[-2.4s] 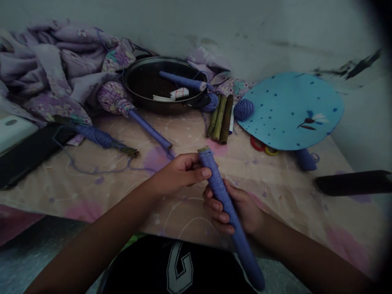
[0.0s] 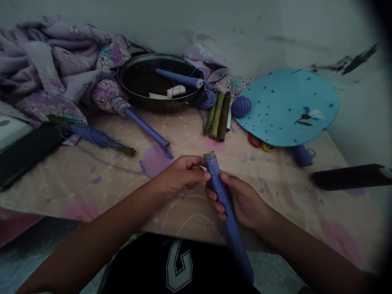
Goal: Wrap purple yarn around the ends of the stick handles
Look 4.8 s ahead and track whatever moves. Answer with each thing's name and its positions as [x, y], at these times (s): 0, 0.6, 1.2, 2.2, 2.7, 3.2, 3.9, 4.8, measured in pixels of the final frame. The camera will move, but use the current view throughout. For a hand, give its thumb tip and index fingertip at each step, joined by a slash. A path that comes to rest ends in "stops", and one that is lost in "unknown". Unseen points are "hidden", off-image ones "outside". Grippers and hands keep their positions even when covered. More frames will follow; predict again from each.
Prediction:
thick stick fully wrapped in purple yarn: [229, 217] [230, 222] [228, 211] [220, 206] [222, 208] [223, 209] [221, 209] [224, 214]
left hand: [214, 176]/[212, 174] [217, 176]/[214, 175] [219, 168]/[212, 168] [209, 165]/[205, 166] [212, 165]/[210, 168] [212, 167]/[209, 169] [211, 163]/[208, 166] [211, 165]/[207, 163]
right hand: [218, 175]/[210, 181] [219, 172]/[211, 185] [219, 163]/[211, 178] [216, 179]/[205, 176] [216, 174]/[206, 176] [216, 176]/[206, 176] [213, 173]/[207, 176] [214, 176]/[205, 172]

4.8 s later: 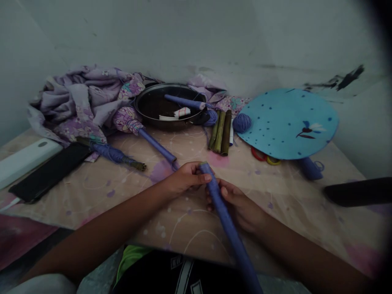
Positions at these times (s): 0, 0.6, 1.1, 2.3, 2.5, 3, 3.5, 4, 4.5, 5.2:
thick stick fully wrapped in purple yarn: [230, 229] [232, 229] [233, 231] [230, 225] [231, 225] [226, 225] [227, 227] [230, 231] [227, 216] [227, 214]
left hand: [215, 179]/[212, 177] [213, 175]/[202, 179] [213, 191]/[206, 193] [213, 180]/[209, 182] [213, 179]/[202, 180] [212, 181]/[215, 179] [211, 179]/[212, 178] [216, 184]/[214, 187] [207, 169]/[205, 171] [206, 168]/[203, 172]
right hand: [219, 190]/[210, 186] [218, 194]/[215, 186] [211, 200]/[217, 190] [221, 189]/[212, 190] [216, 198]/[212, 191] [221, 194]/[210, 195] [221, 192]/[212, 193] [221, 188]/[214, 192] [218, 188]/[211, 188] [220, 189]/[211, 183]

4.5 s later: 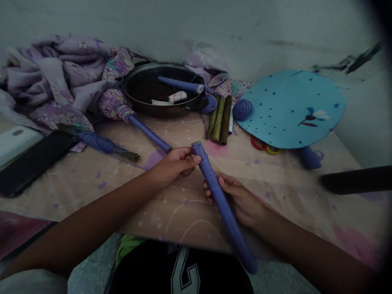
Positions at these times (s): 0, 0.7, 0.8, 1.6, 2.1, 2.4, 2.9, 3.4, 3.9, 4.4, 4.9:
thick stick fully wrapped in purple yarn: [224, 207] [225, 206] [226, 207] [226, 214] [224, 219] [221, 216] [223, 218] stops
left hand: [205, 159]/[202, 161] [203, 158]/[200, 162] [204, 159]/[199, 163] [206, 164]/[203, 166] [209, 166]/[205, 169] [211, 167]/[207, 167] [210, 168]/[206, 167] [210, 167]/[208, 166] [210, 167]/[206, 167] [208, 164]/[204, 169] [208, 163]/[204, 168]
right hand: [216, 179]/[208, 179] [218, 180]/[208, 174] [220, 180]/[210, 171] [220, 182]/[210, 178] [218, 183]/[208, 184] [217, 193]/[207, 179] [216, 193]/[206, 178] [216, 188]/[207, 172] [215, 189]/[207, 174] stops

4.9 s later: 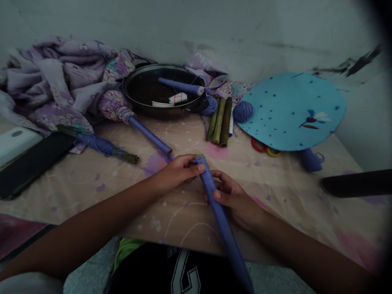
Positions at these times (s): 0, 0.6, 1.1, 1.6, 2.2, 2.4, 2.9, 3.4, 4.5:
thick stick fully wrapped in purple yarn: [224, 224] [224, 220] [218, 219] [217, 222] [217, 225] [219, 227] [220, 229] [223, 233] [227, 229]
left hand: [208, 166]/[204, 171] [206, 164]/[203, 168] [207, 165]/[202, 169] [207, 168]/[199, 171] [207, 170]/[198, 174] [208, 173]/[201, 174] [207, 170]/[204, 173] [206, 177]/[208, 172] [211, 183]/[202, 182]
right hand: [213, 193]/[207, 175] [214, 182]/[206, 173] [215, 189]/[206, 177] [214, 189]/[209, 179] [213, 195]/[204, 176] [208, 201]/[205, 181] [209, 198]/[208, 183] [213, 199]/[205, 178] [210, 193]/[215, 180]

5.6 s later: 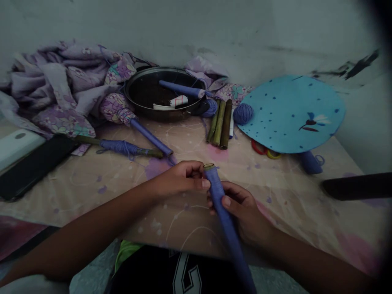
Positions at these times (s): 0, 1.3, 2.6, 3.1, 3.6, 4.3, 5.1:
thick stick fully wrapped in purple yarn: [229, 229] [230, 233] [269, 226] [255, 228] [251, 226] [248, 228] [237, 226]
thin green stick with purple yarn wound around its middle: [118, 146] [118, 146] [109, 163] [106, 174] [100, 192] stops
left hand: [214, 186]/[207, 184] [211, 185]/[207, 189] [109, 138]/[105, 138] unknown
right hand: [220, 199]/[214, 188] [227, 195]/[212, 190] [270, 183]/[260, 184] [249, 184]/[239, 188] [246, 184]/[235, 188] [242, 184]/[234, 190] [232, 178]/[227, 180]

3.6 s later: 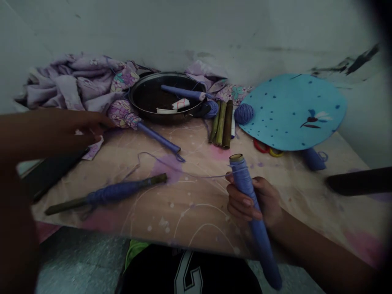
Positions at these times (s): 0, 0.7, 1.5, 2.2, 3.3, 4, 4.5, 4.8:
thick stick fully wrapped in purple yarn: [257, 221] [254, 223] [243, 223] [248, 224] [240, 218] [244, 220] [240, 213] [234, 212]
left hand: [108, 130]/[112, 129] [182, 126]/[181, 128] [223, 176]/[215, 183] [218, 170]/[209, 175] [219, 173]/[216, 173] [212, 167]/[220, 166] [210, 160]/[208, 165] [210, 162]/[212, 163]
right hand: [250, 182]/[240, 186] [247, 182]/[239, 188] [236, 177]/[231, 179] [237, 179]/[230, 185] [230, 178]/[217, 188] [229, 184]/[218, 188] [232, 184]/[222, 192] [227, 185]/[216, 191]

